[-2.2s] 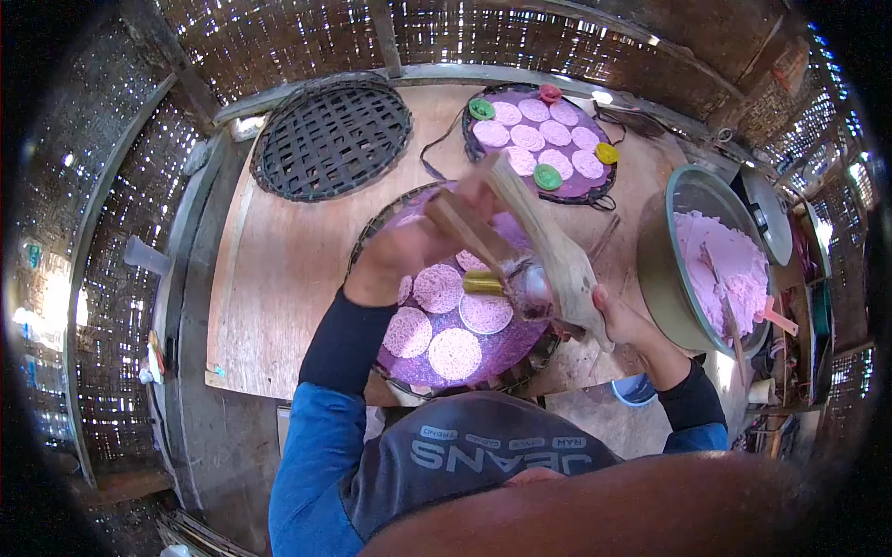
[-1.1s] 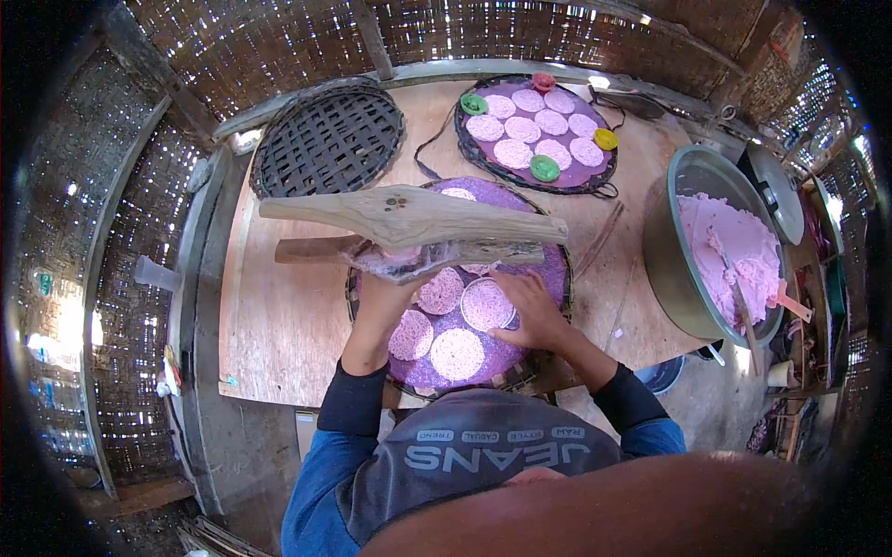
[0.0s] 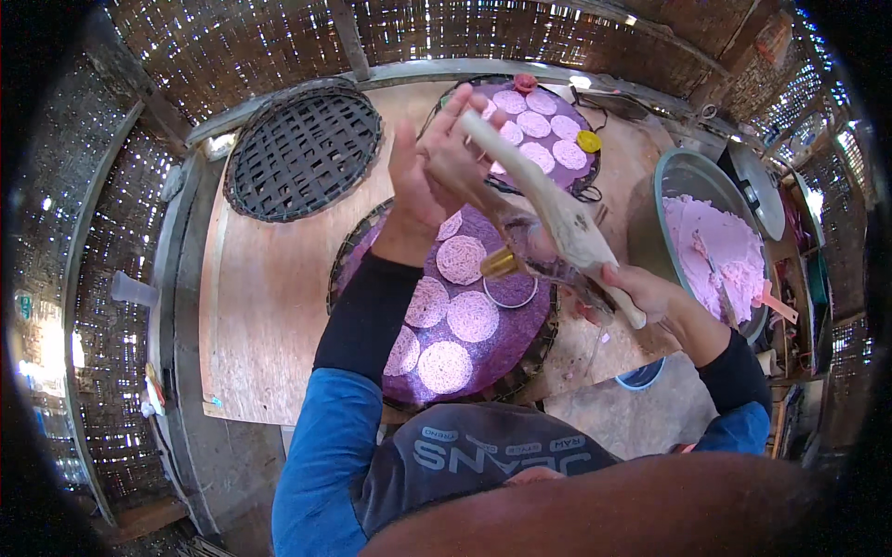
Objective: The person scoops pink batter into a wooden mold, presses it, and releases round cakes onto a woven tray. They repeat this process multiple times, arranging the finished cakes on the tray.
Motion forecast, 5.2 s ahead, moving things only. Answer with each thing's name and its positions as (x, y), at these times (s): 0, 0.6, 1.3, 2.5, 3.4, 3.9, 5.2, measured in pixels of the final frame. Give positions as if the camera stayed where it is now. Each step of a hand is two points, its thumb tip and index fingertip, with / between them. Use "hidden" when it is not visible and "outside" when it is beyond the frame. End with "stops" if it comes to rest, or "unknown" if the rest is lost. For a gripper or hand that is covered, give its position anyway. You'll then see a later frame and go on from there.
wooden press plunger with white piston: (562, 220) (525, 249) (534, 242) (535, 235) (327, 222) (333, 222) (323, 230)
brass press mold with wooden handles: (530, 248) (509, 270) (517, 261) (502, 236) (330, 266) (333, 266) (325, 269)
white ring mold: (510, 283) (510, 283) (510, 283) (510, 283) (508, 279) (508, 280) (513, 234)
left hand: (408, 121)/(475, 96) (436, 169)/(443, 187) (448, 168)/(448, 190) (441, 152)/(467, 161) (344, 247)/(337, 238) (346, 250)/(339, 243) (341, 255)/(337, 252)
right hand: (603, 263)/(571, 293) (562, 263)/(552, 298) (570, 254)/(590, 290) (567, 255)/(581, 275) (520, 314)/(500, 304) (521, 306)/(502, 295) (512, 261)/(531, 195)

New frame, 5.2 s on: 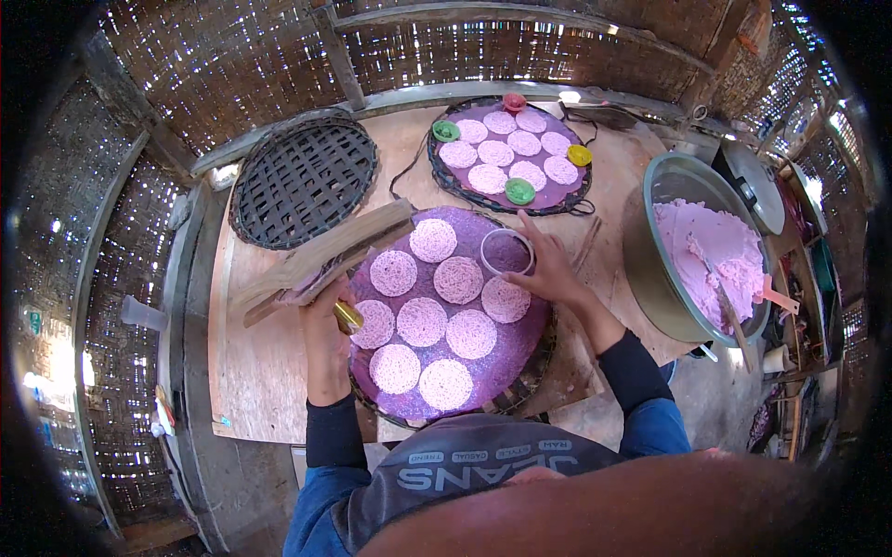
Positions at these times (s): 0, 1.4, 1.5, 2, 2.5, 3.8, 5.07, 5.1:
wooden press plunger with white piston: (323, 256) (513, 287) (545, 260) (681, 355) (650, 249) (494, 209) (570, 222) (570, 225)
brass press mold with wooden handles: (326, 292) (446, 282) (480, 265) (446, 324) (520, 347) (444, 347) (536, 307) (538, 306)
long wooden spatula: (725, 304) (725, 304) (725, 304) (725, 304) (725, 304) (746, 301) (724, 280) (727, 283)
left hand: (341, 279)/(337, 276) (505, 297)/(516, 248) (498, 257)/(510, 217) (451, 355)/(455, 325) (551, 363)/(567, 322) (447, 291)/(416, 271) (544, 284)/(526, 262) (549, 283)/(533, 262)
right hand: (508, 279)/(524, 213) (565, 89)/(545, 86) (538, 112)/(539, 103) (692, 293)/(727, 223) (731, 233)/(741, 231) (744, 295)/(744, 280) (725, 284)/(719, 277) (731, 291)/(725, 284)

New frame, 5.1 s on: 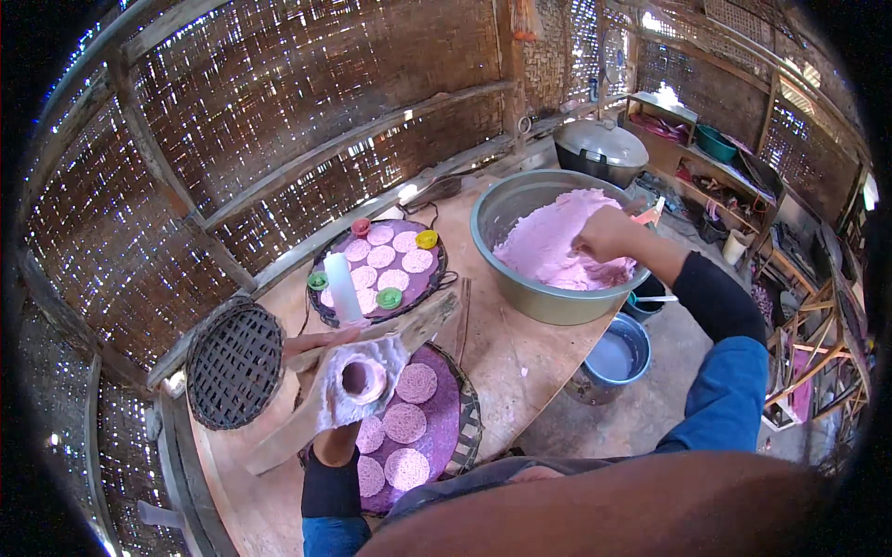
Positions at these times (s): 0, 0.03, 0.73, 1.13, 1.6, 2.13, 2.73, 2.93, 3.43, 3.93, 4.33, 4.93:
wooden press plunger with white piston: (348, 317) (350, 319) (356, 282) (311, 286) (323, 280) (315, 283) (314, 286) (346, 308) (427, 396) (464, 328) (443, 395) (417, 304)
brass press mold with wooden handles: (360, 379) (362, 378) (415, 305) (347, 296) (355, 294) (363, 294) (355, 298) (298, 297) (323, 342) (372, 384) (437, 425) (382, 312)
long wooden spatula: (583, 248) (585, 248) (527, 280) (458, 295) (427, 326) (445, 333) (447, 339) (536, 252) (581, 262) stops
left hand: (355, 362)/(336, 356) (359, 360)/(341, 353) (416, 298)/(398, 291) (297, 285)/(333, 279) (304, 297)/(337, 278) (321, 300)/(347, 287) (345, 295)/(347, 292) (333, 294)/(311, 280) (310, 354)/(339, 324) (406, 389)/(384, 373) (452, 434)/(436, 416) (300, 474)/(270, 475)
right hand: (588, 249)/(581, 248) (596, 250)/(589, 249) (484, 309)/(457, 288) (519, 319)/(494, 281) (467, 366)/(446, 333) (486, 360)/(470, 334) (496, 362)/(478, 342) (573, 277)/(568, 266) (461, 328)/(393, 384) (462, 354)/(454, 279) (457, 442)/(435, 369) (443, 352)/(430, 355)

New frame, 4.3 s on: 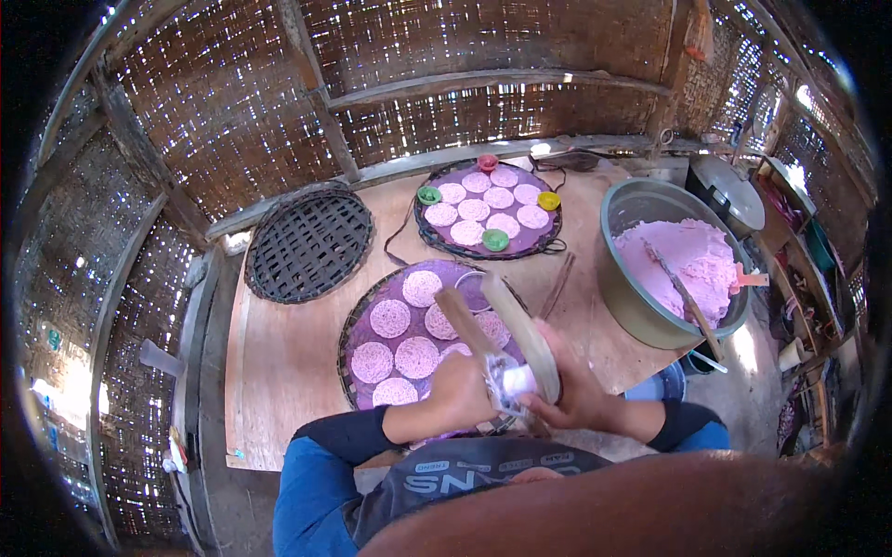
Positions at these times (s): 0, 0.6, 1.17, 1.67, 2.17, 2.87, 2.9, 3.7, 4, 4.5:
wooden press plunger with white piston: (531, 354) (527, 259) (562, 251) (554, 370) (489, 322) (469, 340) (470, 340) (475, 331) (460, 341) (475, 338)
brass press mold with wooden handles: (499, 379) (490, 251) (531, 250) (513, 366) (461, 348) (457, 360) (458, 360) (463, 348) (451, 359) (458, 352)
white ring mold: (475, 291) (475, 291) (486, 299) (483, 377) stops
left hand: (509, 394)/(502, 370) (337, 371)/(305, 361) (342, 386)/(328, 387) (367, 253)/(342, 254) (348, 243)/(413, 217) (388, 290)/(401, 297) (388, 291)/(401, 297) (396, 285)/(408, 288) (387, 297)/(404, 300) (400, 293)/(414, 294)
right hand: (520, 404)/(536, 325) (534, 313)/(519, 310) (551, 291)/(530, 295) (535, 430)/(521, 417) (556, 332)/(532, 363) (524, 337)/(523, 372) (524, 337)/(523, 372) (522, 331)/(557, 359) (507, 343)/(544, 376) (519, 336)/(558, 366)

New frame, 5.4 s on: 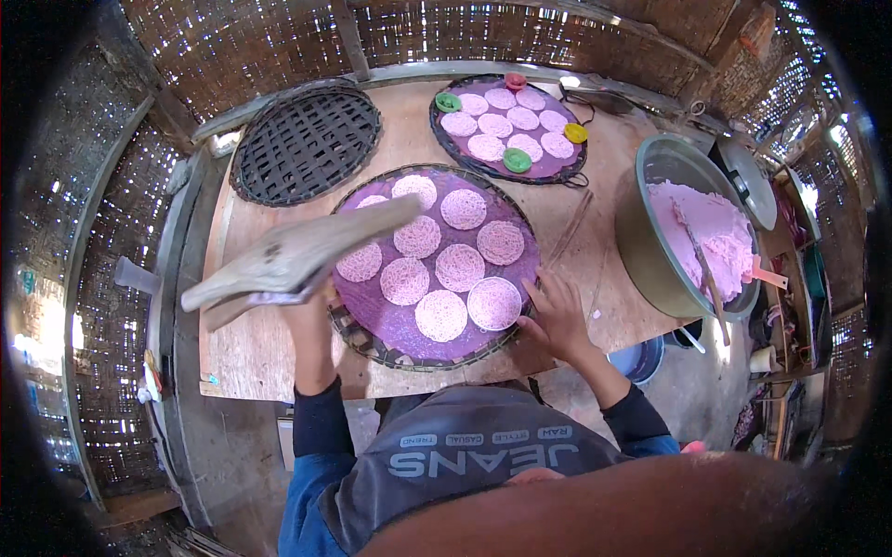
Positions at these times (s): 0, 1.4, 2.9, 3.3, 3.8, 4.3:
wooden press plunger with white piston: (300, 253) (230, 302) stops
brass press mold with wooden handles: (288, 294) (243, 318) stops
white ring mold: (495, 304) (579, 271) (587, 286) stops
woven tray with purple liner and pink cakes: (432, 265) (432, 265) (484, 156) (518, 129) stops
left hand: (320, 264)/(303, 249) (255, 307)/(262, 315) (362, 128)/(381, 135) (439, 67)/(454, 86) (434, 95)/(414, 89) (343, 342)/(315, 320)
right hand: (520, 320)/(528, 282) (568, 292)/(598, 252) (593, 157)/(582, 151) (605, 158)/(597, 157) (598, 168)/(602, 164) (496, 314)/(491, 303)

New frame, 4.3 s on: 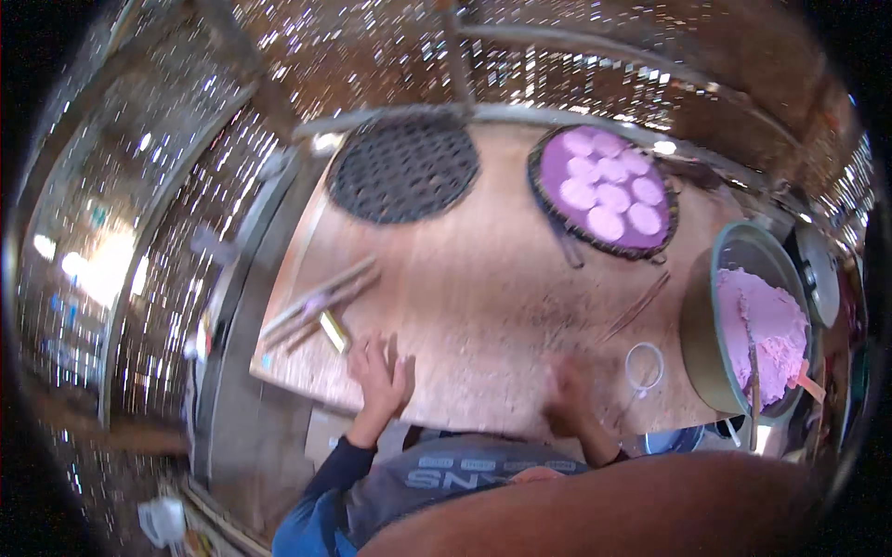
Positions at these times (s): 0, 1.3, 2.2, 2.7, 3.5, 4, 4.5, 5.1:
small green plastic cup: hidden outside (145, 544) (399, 430) (576, 165) (556, 166) (596, 125) (596, 123)
small yellow plastic cup: hidden outside (150, 538) hidden hidden (547, 184) stops
small red plastic cup: hidden hidden hidden hidden hidden (552, 176) (593, 133) (590, 131)
left hand: (401, 365)/(380, 338) (204, 487)/(176, 469) (159, 534)/(136, 530) (394, 439)/(415, 435) (487, 353)/(464, 314) (466, 365)/(452, 350) (454, 366)/(455, 350) (455, 354)/(455, 341)
right hand: (550, 373)/(548, 362) (386, 418)/(379, 410) (339, 454)/(336, 452) (417, 393)/(395, 398) (582, 160)/(582, 158) (563, 165)/(562, 161) (605, 126)/(604, 126) (603, 127)/(607, 127)

